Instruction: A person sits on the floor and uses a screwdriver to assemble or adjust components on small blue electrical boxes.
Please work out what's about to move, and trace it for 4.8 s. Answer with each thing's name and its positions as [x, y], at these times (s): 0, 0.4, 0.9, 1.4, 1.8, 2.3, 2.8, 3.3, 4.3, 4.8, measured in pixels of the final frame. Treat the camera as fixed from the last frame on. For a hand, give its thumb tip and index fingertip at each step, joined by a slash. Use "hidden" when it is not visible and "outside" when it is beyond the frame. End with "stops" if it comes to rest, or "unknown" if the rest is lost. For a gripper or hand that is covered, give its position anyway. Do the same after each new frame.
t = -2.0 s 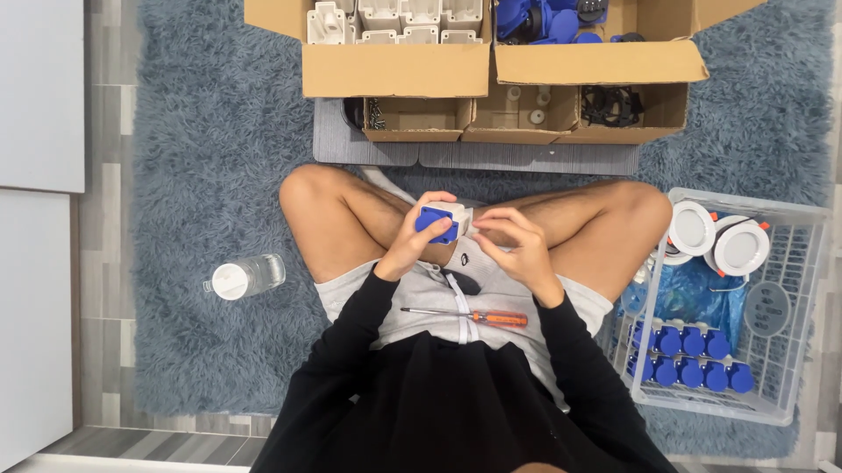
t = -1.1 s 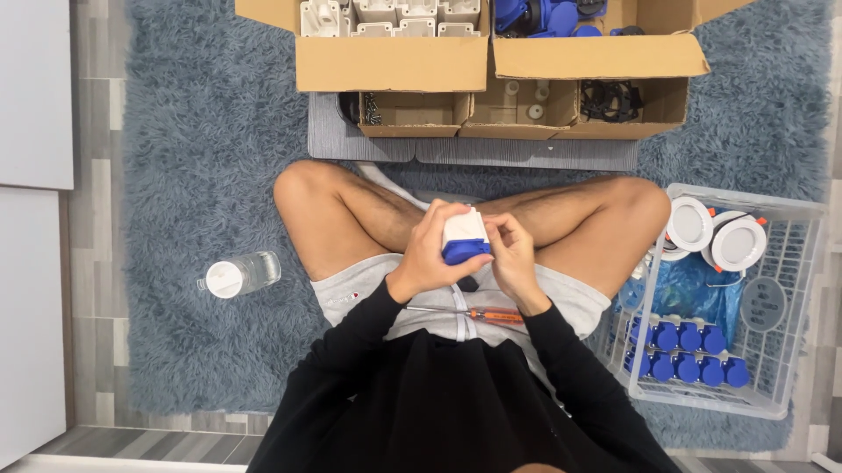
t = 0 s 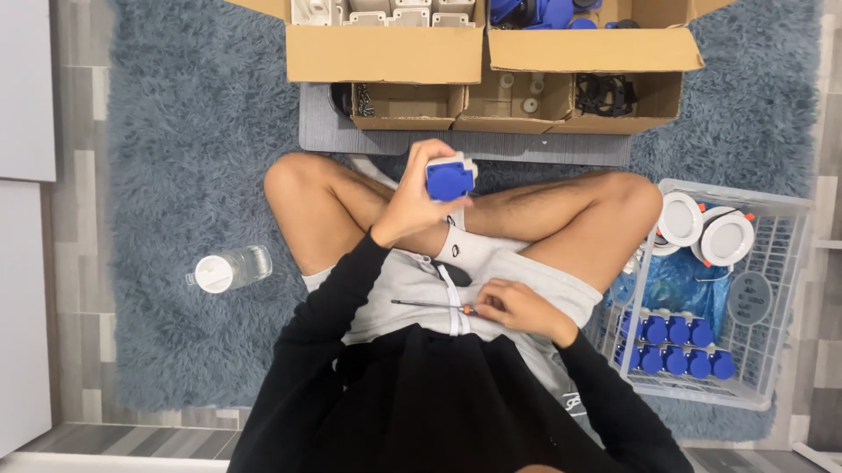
blue and white electrical socket box: [450, 177] [458, 151] [456, 147] [451, 140] [456, 132] stops
orange-handled screwdriver: [467, 309] [468, 306] [521, 183] [417, 93] [450, 105] [531, 164] [543, 176] [542, 177] [533, 182] [559, 134]
left hand: [473, 203]/[452, 152] [475, 177]/[454, 130] [467, 170]/[444, 129] [458, 162]/[441, 131] [447, 159]/[427, 127] [424, 151]/[425, 121] [423, 156]/[428, 143] [416, 158]/[422, 147] [412, 160]/[419, 152] [440, 163]/[442, 148]
right hand: [479, 307]/[484, 305] [484, 315]/[475, 301] [582, 198]/[618, 181] [454, 109]/[470, 90] [495, 117]/[520, 104] [590, 172]/[611, 164] [590, 182]/[607, 174] [591, 184]/[608, 175] [572, 195]/[599, 187] [596, 124]/[680, 90]

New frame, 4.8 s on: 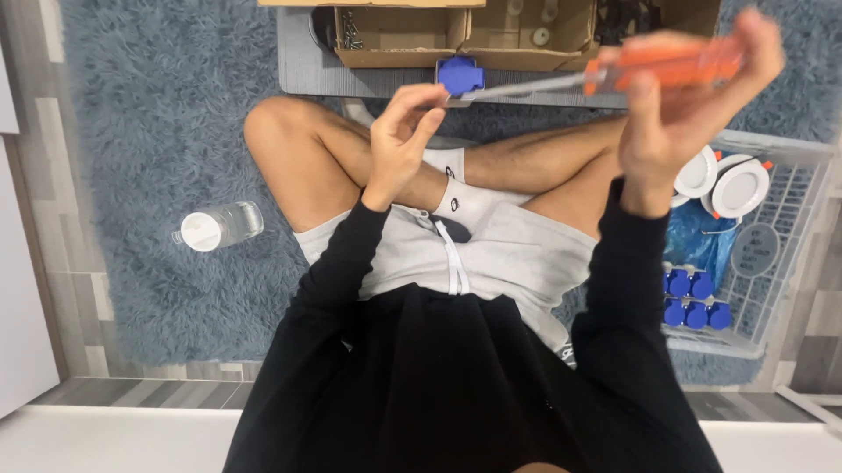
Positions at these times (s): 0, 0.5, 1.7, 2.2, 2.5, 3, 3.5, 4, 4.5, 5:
orange-handled screwdriver: [592, 79] hidden [503, 4] outside outside [501, 5] [499, 17] [508, 13] [498, 16] [505, 11]
left hand: [442, 115]/[444, 96] [481, 106]/[466, 81] stops

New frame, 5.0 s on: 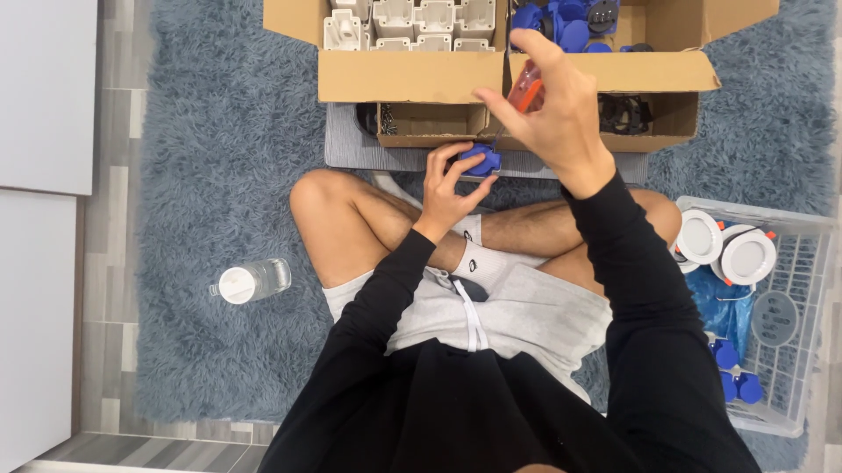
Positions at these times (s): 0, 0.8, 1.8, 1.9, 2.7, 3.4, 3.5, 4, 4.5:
orange-handled screwdriver: [514, 105] [508, 104] [504, 111] [507, 108] [502, 115] [497, 114] [479, 121] [462, 123] [543, 160]
right hand: [482, 86]/[519, 32] [497, 101]/[497, 41] [507, 116]/[492, 54] [494, 109]/[496, 54] [507, 118]/[494, 65] [526, 108]/[565, 72] [501, 126]/[526, 102] [472, 137]/[486, 125] [575, 172]/[609, 167]

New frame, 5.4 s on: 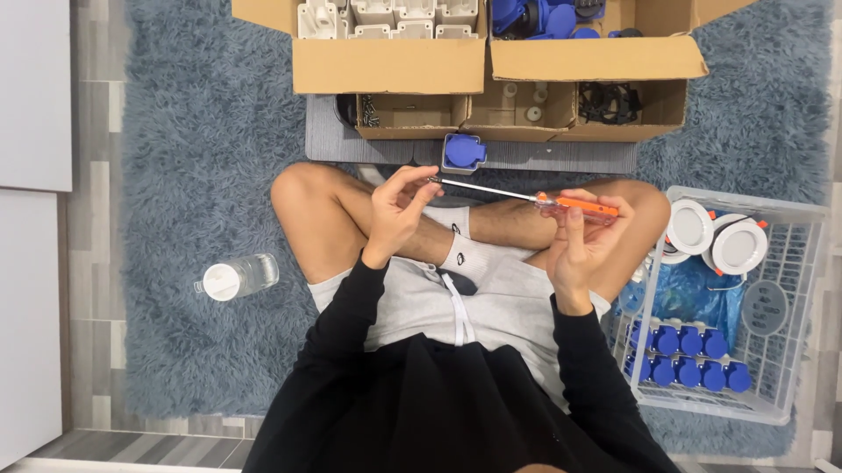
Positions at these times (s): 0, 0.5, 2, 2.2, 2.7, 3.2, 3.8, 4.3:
orange-handled screwdriver: [541, 200] [544, 203] [532, 158] [513, 156] [510, 153] [490, 160] [493, 154] [486, 152]
left hand: [437, 184]/[437, 166] [434, 188]/[430, 182] [478, 183]/[469, 160] stops
right hand: [580, 207]/[610, 200] [582, 211]/[613, 203] [558, 161]/[606, 122] [547, 163]/[575, 111] [504, 143]/[541, 100] [525, 169]/[502, 108] [481, 147]/[502, 96] [493, 154]/[494, 103]

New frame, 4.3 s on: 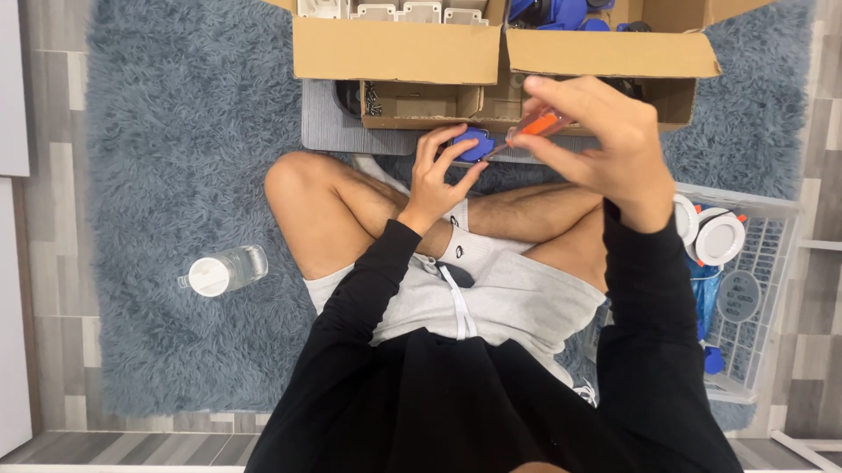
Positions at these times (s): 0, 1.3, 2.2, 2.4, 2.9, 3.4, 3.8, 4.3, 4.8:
right hand: [519, 139]/[530, 83] [509, 153]/[518, 92] [516, 144]/[516, 84] [535, 159]/[519, 88] [493, 124]/[521, 91] [518, 154]/[513, 89] [495, 126]/[535, 87] [527, 147]/[534, 77] [534, 137]/[531, 77]

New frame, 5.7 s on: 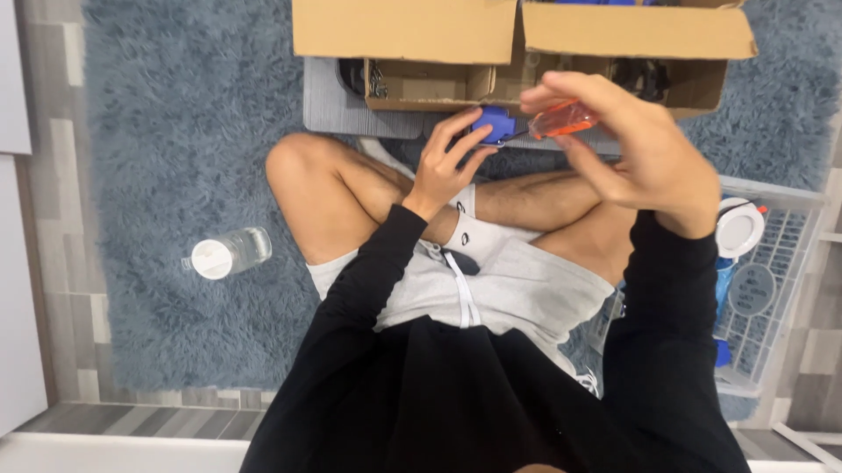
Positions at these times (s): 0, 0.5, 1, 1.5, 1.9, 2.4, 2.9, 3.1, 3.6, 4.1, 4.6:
orange-handled screwdriver: [537, 129] [539, 131] [502, 82] [486, 92] [560, 116] [567, 168] [565, 176] [565, 176] [556, 178] [551, 181] [531, 183]
left hand: [492, 148]/[491, 126] [493, 150]/[491, 129] [495, 149]/[493, 125] [497, 145]/[495, 123] [479, 149]/[478, 131] [444, 154]/[445, 132] [438, 164]/[442, 155] [430, 166]/[432, 162] [429, 172]/[424, 168] [417, 172]/[415, 167] [472, 220]/[464, 179]
right hand: [559, 142]/[546, 74] [548, 120]/[591, 70] [529, 98]/[565, 76] [507, 106]/[530, 88] [602, 134]/[641, 126] [618, 180]/[647, 170] [615, 187]/[644, 172] [616, 187]/[645, 173] [610, 189]/[637, 173] [601, 191]/[629, 176] [561, 180]/[609, 147]

